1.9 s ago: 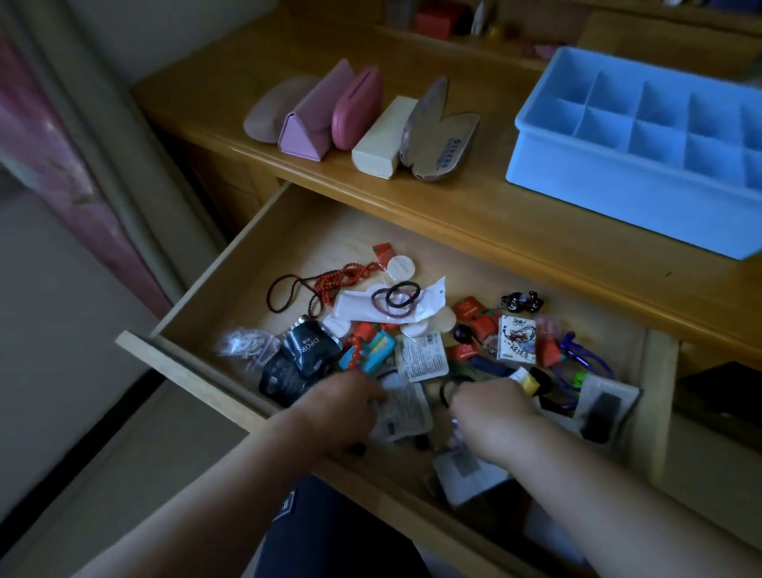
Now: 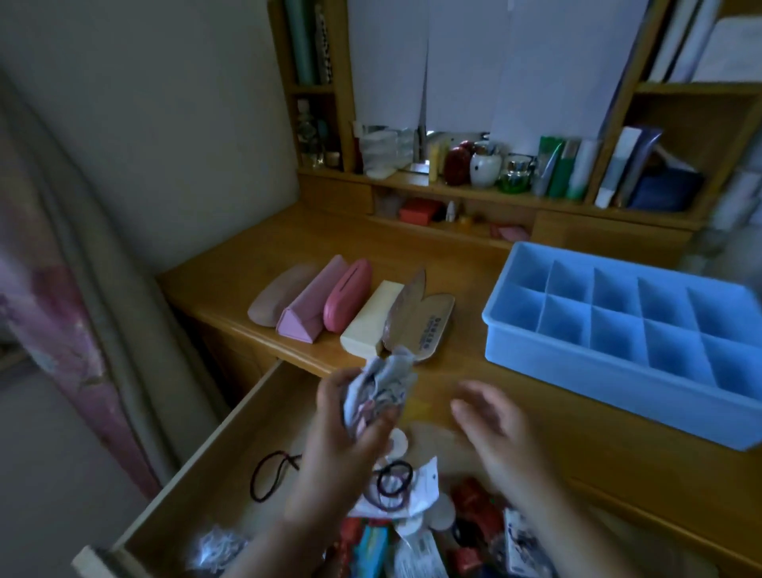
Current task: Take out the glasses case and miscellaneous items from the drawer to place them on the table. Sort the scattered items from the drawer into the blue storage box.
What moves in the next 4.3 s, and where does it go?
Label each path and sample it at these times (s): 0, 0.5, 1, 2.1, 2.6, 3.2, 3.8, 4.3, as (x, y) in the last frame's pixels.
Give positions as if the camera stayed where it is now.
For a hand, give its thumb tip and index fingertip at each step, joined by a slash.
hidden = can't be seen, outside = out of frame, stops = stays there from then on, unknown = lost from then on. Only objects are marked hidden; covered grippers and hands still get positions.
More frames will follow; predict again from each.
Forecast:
bunch of pastel cleaning cloths: (379, 391) (363, 260) (367, 286) stops
brown jewelry box with window lid: hidden hidden hidden outside outside outside (505, 441) (454, 355)
blue divided storage box: (631, 337) (631, 337) (631, 337) (631, 337) (631, 337) (631, 337) (631, 337) (647, 337)
left hand: (402, 406)/(378, 373) (376, 285)/(373, 246) (404, 474)/(413, 466) outside outside/(499, 536) outside (491, 523)/(505, 522) (449, 407)/(454, 412)
right hand: (444, 405)/(444, 394) (462, 402)/(472, 391) (503, 545)/(498, 544) outside (615, 568)/(525, 553) outside (554, 452)/(496, 457) (611, 372)/(618, 363)

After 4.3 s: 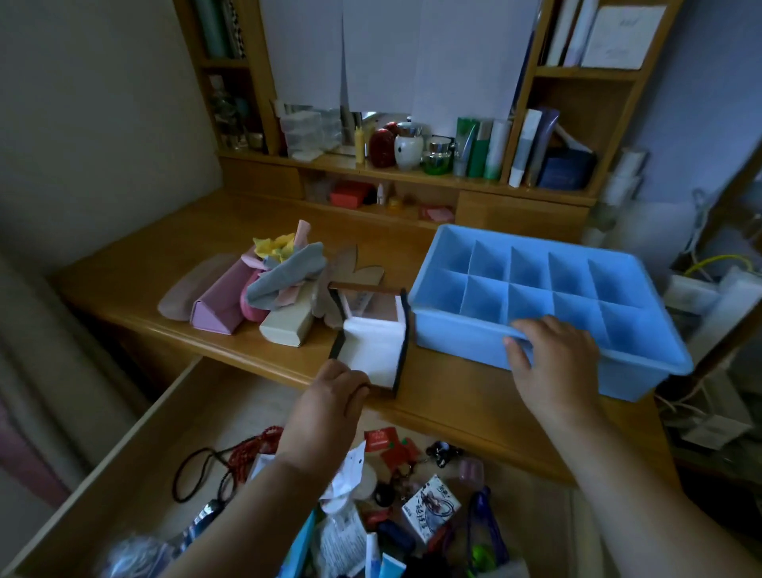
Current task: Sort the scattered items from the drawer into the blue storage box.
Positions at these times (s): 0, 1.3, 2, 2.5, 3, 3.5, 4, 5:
blue divided storage box: (542, 304) (533, 329) stops
beige hair tie: hidden outside outside outside (516, 362) (466, 345) (432, 334) (432, 334)
thick black hair tie: outside outside outside outside (502, 369) (415, 329) (422, 333) (437, 342)
clear packet of black hairpins: outside outside outside outside outside outside outside (556, 345)
left hand: (365, 385)/(370, 389) outside outside outside/(333, 573) (337, 546)/(347, 540) (326, 554)/(337, 538) (344, 561)/(355, 548) (410, 564)/(415, 547)
right hand: (509, 338)/(517, 329) outside (482, 572)/outside outside (514, 382)/(495, 379) (423, 322)/(413, 326) outside/(483, 568) (554, 336)/(580, 301)

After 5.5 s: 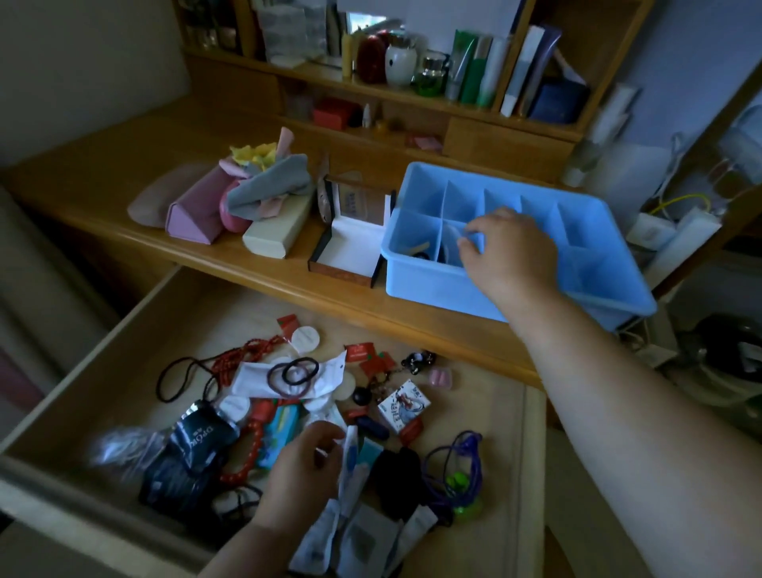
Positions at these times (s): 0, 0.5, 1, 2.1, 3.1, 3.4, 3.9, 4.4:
long white hair clip packet: (288, 378) (288, 378) (288, 378) (381, 375) (449, 320) (488, 240) (460, 254) (470, 260)
long black hair clip: hidden hidden hidden (386, 334) (295, 320) (308, 355) (377, 243) (394, 242)
left hand: (337, 447)/(346, 440) (379, 543)/(379, 490) (325, 450)/(347, 437) (365, 345)/(390, 366) (301, 310)/(319, 314) (309, 364)/(337, 369) (393, 235)/(384, 227) (445, 216)/(427, 237)
right hand: (465, 233)/(469, 240) (419, 538)/(424, 514) (344, 400)/(344, 388) (394, 384)/(390, 385) (453, 303)/(457, 315) (492, 213)/(507, 222) (469, 212)/(455, 207) (463, 234)/(464, 242)

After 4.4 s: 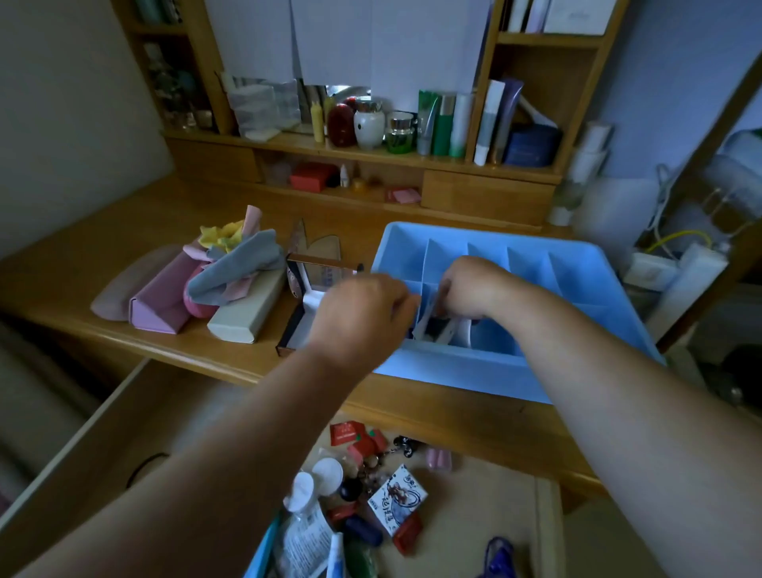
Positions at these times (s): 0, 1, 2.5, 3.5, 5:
long black hair clip: (359, 330) (395, 320) hidden hidden hidden
pair of black and purple hair ties: hidden hidden (285, 491) hidden (383, 335)
left hand: (414, 292)/(398, 315) (398, 347)/(406, 334) (170, 564)/(178, 548) (199, 559)/(204, 552) outside/(275, 537)
right hand: (442, 301)/(446, 308) (427, 309)/(437, 338) (270, 487)/(272, 492) (346, 336)/(389, 369) outside/(341, 566)

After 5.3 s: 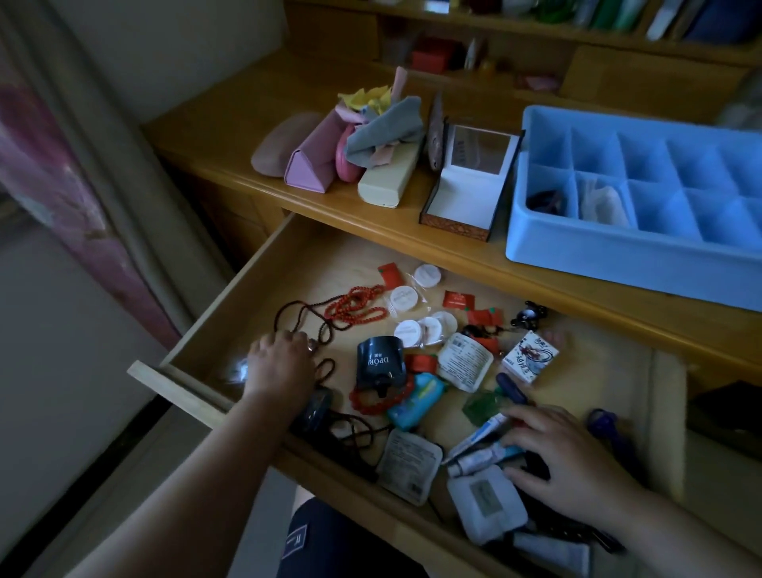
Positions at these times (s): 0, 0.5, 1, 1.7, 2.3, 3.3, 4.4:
silver metal wristwatch: (310, 346) (354, 333) (501, 297) (625, 200) (589, 209) stops
small tube with teal end: (486, 458) (486, 458) (486, 458) (486, 458) (486, 458) (489, 452) (656, 215)
white ointment tube with blue print: (475, 439) (475, 439) (475, 439) (475, 439) (475, 439) (487, 430) (465, 354)
left hand: (308, 355)/(306, 338) (361, 332)/(366, 325) (475, 278)/(493, 286) (425, 377)/(438, 362) (427, 371)/(441, 361) (490, 453)/(462, 432) (463, 377)/(469, 380)
right hand: (496, 472)/(491, 447) (436, 384)/(428, 358) (500, 309)/(484, 281) (600, 190)/(631, 192) (564, 202)/(594, 254) (515, 459)/(498, 423) (676, 214)/(667, 219)

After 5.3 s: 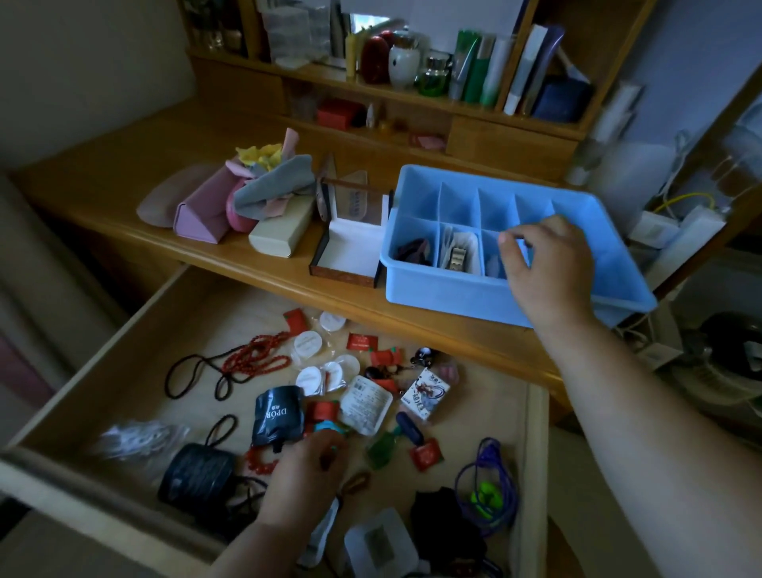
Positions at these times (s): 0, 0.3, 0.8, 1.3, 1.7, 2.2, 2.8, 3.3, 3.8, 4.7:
small brown hair tie: (355, 484) (364, 482) (440, 290) hidden hidden hidden hidden hidden hidden hidden
small green bottle: (382, 449) (382, 449) (382, 449) (382, 449) (373, 456) (361, 465) (462, 368) (507, 269) hidden hidden
white tube with green band: outside outside outside outside outside outside outside outside outside (468, 457)
square translucent plastic case: (381, 547) (381, 547) (381, 547) (381, 547) (381, 547) (381, 547) (381, 547) (381, 547) (391, 550) (384, 482)
left hand: (345, 451)/(351, 450) (369, 469)/(365, 463) (341, 438)/(349, 414) (324, 444)/(335, 427) (389, 461)/(409, 415) (362, 489)/(377, 444) (407, 432)/(395, 369) (357, 450)/(363, 407) outside/(380, 499) (393, 566)/(389, 535)
right hand: (505, 231)/(508, 239) (417, 438)/(416, 440) (442, 282)/(430, 279) (428, 288)/(425, 279) (435, 445)/(415, 425) (434, 446)/(424, 437) (452, 364)/(455, 348) (503, 240)/(516, 230) (438, 563)/(438, 537) (461, 481)/(469, 492)

